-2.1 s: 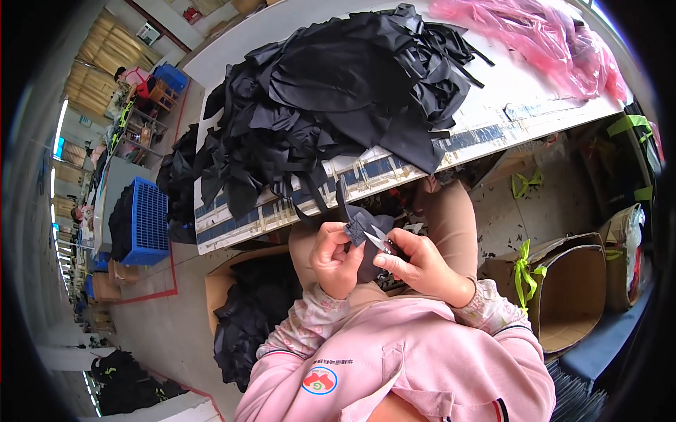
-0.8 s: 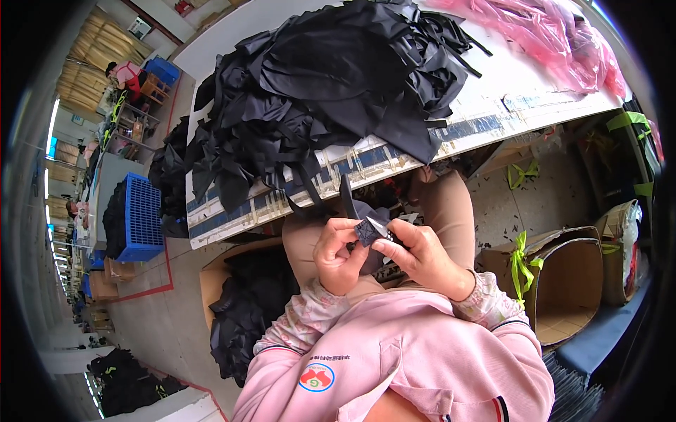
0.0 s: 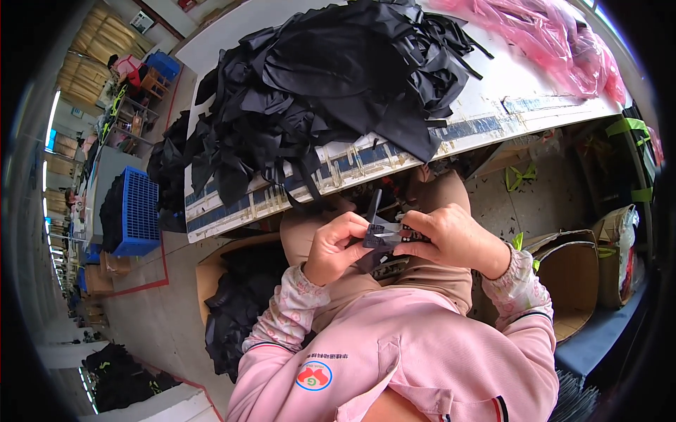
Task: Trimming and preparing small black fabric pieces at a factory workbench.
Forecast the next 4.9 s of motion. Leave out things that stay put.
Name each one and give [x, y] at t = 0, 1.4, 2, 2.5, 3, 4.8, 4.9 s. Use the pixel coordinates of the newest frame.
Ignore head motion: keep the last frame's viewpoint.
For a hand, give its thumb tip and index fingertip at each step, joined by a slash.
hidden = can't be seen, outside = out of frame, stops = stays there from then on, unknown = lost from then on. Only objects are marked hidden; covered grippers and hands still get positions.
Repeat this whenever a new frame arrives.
metal thread snips: [401, 234] [405, 241] [404, 243] [411, 255] [402, 272] [401, 239] [401, 239]
small black fabric piece: [377, 236] [385, 240] [387, 241] [390, 278] [391, 290] [382, 231] [382, 231]
left hand: [372, 249]/[374, 238] [376, 258]/[380, 250] [379, 260]/[384, 254] [369, 280]/[373, 275] [373, 288]/[374, 286] [380, 243]/[381, 238] [381, 243]/[381, 239]
right hand: [402, 253]/[418, 235] [405, 258]/[417, 239] [405, 259]/[417, 241] [414, 276]/[426, 254] [407, 293]/[416, 270] [395, 257]/[414, 241] [395, 257]/[414, 241]

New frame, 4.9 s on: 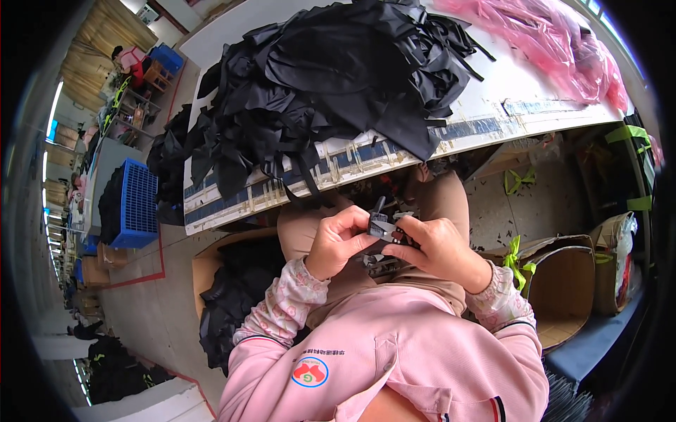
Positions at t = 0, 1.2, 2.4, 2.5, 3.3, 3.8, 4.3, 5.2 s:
metal thread snips: [397, 235] [401, 216] [394, 217] [399, 207] [416, 214] [429, 219] [438, 203] hidden
small black fabric piece: hidden hidden [203, 100] [212, 102] [349, 207] [378, 246] [399, 251] [369, 189]
left hand: [377, 238]/[377, 234] [280, 344]/[275, 339] [211, 115]/[203, 121] [240, 118]/[227, 120] [389, 239]/[388, 207] [380, 220]/[375, 219] [388, 234]/[391, 232] [343, 205]/[339, 209]
right hand: [390, 252]/[409, 238] [396, 228]/[408, 214] [384, 217]/[383, 218] [383, 198]/[379, 198] [389, 219]/[387, 212] [408, 243]/[400, 206] [424, 216]/[414, 194] [404, 208]/[400, 185]

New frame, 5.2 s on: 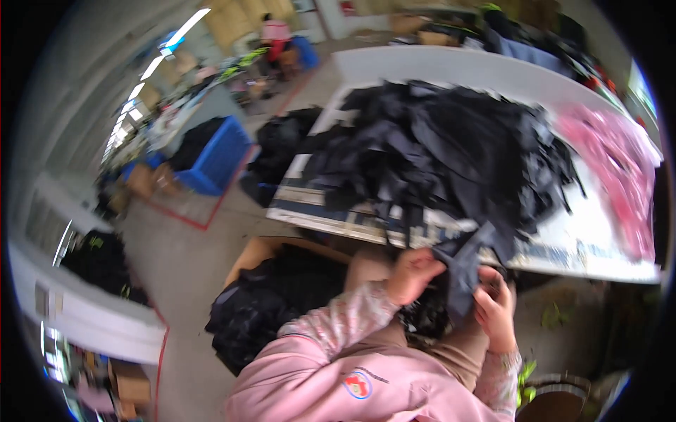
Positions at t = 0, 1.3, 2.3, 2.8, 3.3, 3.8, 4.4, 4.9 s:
metal thread snips: hidden [527, 293] [481, 293] [482, 298] [483, 296] [481, 287] [459, 298] [454, 297]
small black fabric piece: [463, 266] [472, 285] [461, 293] [457, 310] [456, 313] [457, 314] [460, 266] [455, 267]
left hand: [439, 268]/[435, 270] [443, 273]/[448, 259] [447, 287]/[454, 279] [453, 283]/[458, 279] [451, 302]/[454, 292] [450, 304]/[457, 296] [441, 285]/[444, 275] [440, 291]/[444, 282]
right hand: [479, 292]/[483, 273] [511, 286]/[518, 277] [468, 294]/[475, 285] [465, 293]/[472, 292] [466, 291]/[474, 291] [457, 293]/[463, 284] [450, 307]/[449, 312] [443, 302]/[449, 301]

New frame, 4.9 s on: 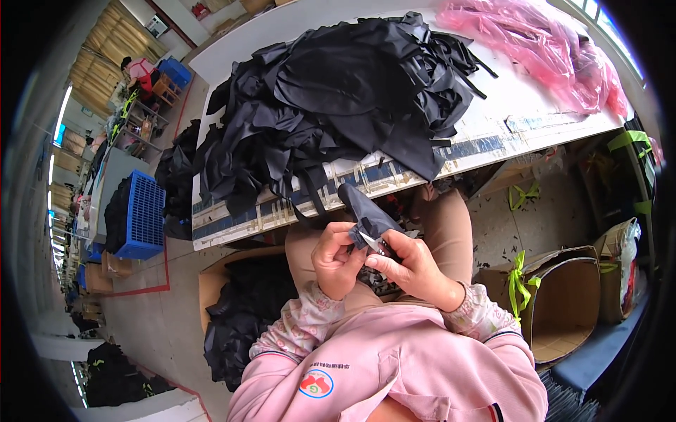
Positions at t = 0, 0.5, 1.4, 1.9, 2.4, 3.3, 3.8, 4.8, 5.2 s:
metal thread snips: [381, 249] [384, 250] [395, 250] [398, 256] [408, 258] [400, 280] [398, 286] [405, 258] [404, 256]
small black fabric piece: [368, 216] [370, 216] [383, 239] [388, 276] [393, 280] [382, 308] [381, 313] [387, 241] [387, 241]
left hand: [365, 247]/[363, 238] [367, 248]/[363, 239] [369, 259]/[371, 248] [372, 265]/[377, 260] [373, 277]/[374, 271] [368, 294]/[368, 292] [373, 301]/[372, 299] [379, 257]/[379, 251] [382, 259]/[384, 252]
right hand: [369, 261]/[379, 254] [373, 261]/[386, 259] [386, 265]/[408, 263] [391, 272]/[414, 261] [399, 273]/[418, 265] [400, 298]/[408, 278] [400, 305]/[402, 285] [396, 272]/[414, 259] [396, 268]/[409, 253]

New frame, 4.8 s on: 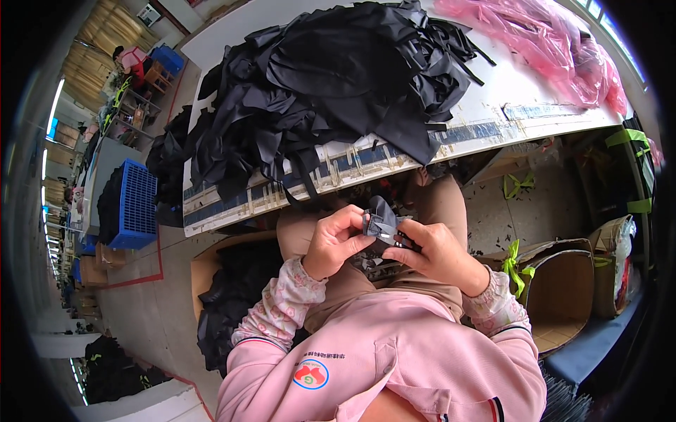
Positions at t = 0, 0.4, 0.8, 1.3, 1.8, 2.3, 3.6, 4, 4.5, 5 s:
metal thread snips: [398, 242] [398, 240] [405, 238] [385, 221] [418, 213] [385, 236] [439, 239] [459, 215] [466, 215] [445, 224]
small black fabric piece: [380, 224] [380, 224] [377, 236] [381, 248] [283, 286] hidden hidden hidden hidden hidden
small black fabric piece: hidden hidden hidden hidden hidden [210, 170] [389, 237] [379, 215] [398, 232] [377, 222]
left hand: [372, 240]/[372, 234] [376, 243]/[377, 235] [373, 241]/[368, 235] [370, 247]/[369, 241] [269, 331]/[265, 324] [216, 173]/[209, 178] [363, 251]/[373, 220] [339, 228]/[342, 221] [377, 248]/[372, 224] [380, 236]/[355, 205]
right hand: [389, 256]/[408, 243] [389, 252]/[403, 237] [395, 250]/[413, 242] [377, 240]/[386, 226] [413, 222]/[426, 222] [378, 244]/[386, 238] [409, 243]/[405, 238] [436, 209]/[431, 211] [450, 207]/[446, 210] [408, 234]/[410, 216]

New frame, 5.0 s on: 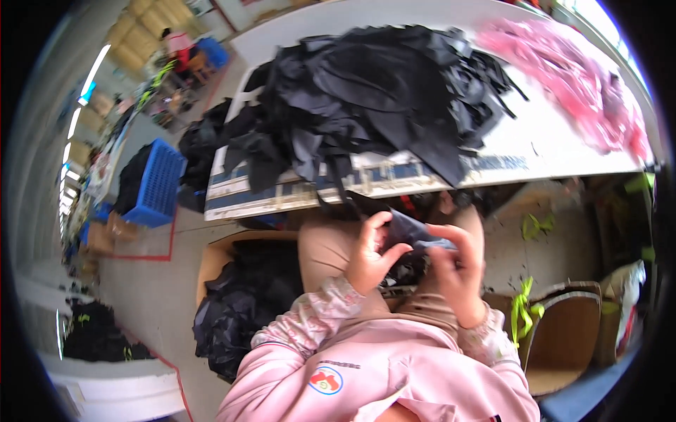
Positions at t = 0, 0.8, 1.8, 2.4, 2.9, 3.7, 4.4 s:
metal thread snips: [472, 246] [435, 254] hidden [445, 253] [441, 247] [415, 267] [418, 269]
small black fabric piece: [410, 232] [429, 254] [419, 269] [422, 281] [421, 281] [411, 235] [411, 237]
left hand: [408, 248]/[390, 214] [407, 264]/[407, 230] [406, 259]/[409, 255] [408, 275]/[412, 265] [407, 277]/[407, 268] [400, 263]/[402, 257] [403, 268]/[404, 263]
right hand: [438, 248]/[443, 230] [419, 255]/[429, 242] [419, 268]/[428, 266] [422, 259]/[430, 258] [426, 249]/[433, 239] [403, 279]/[410, 278] [407, 277]/[415, 281]

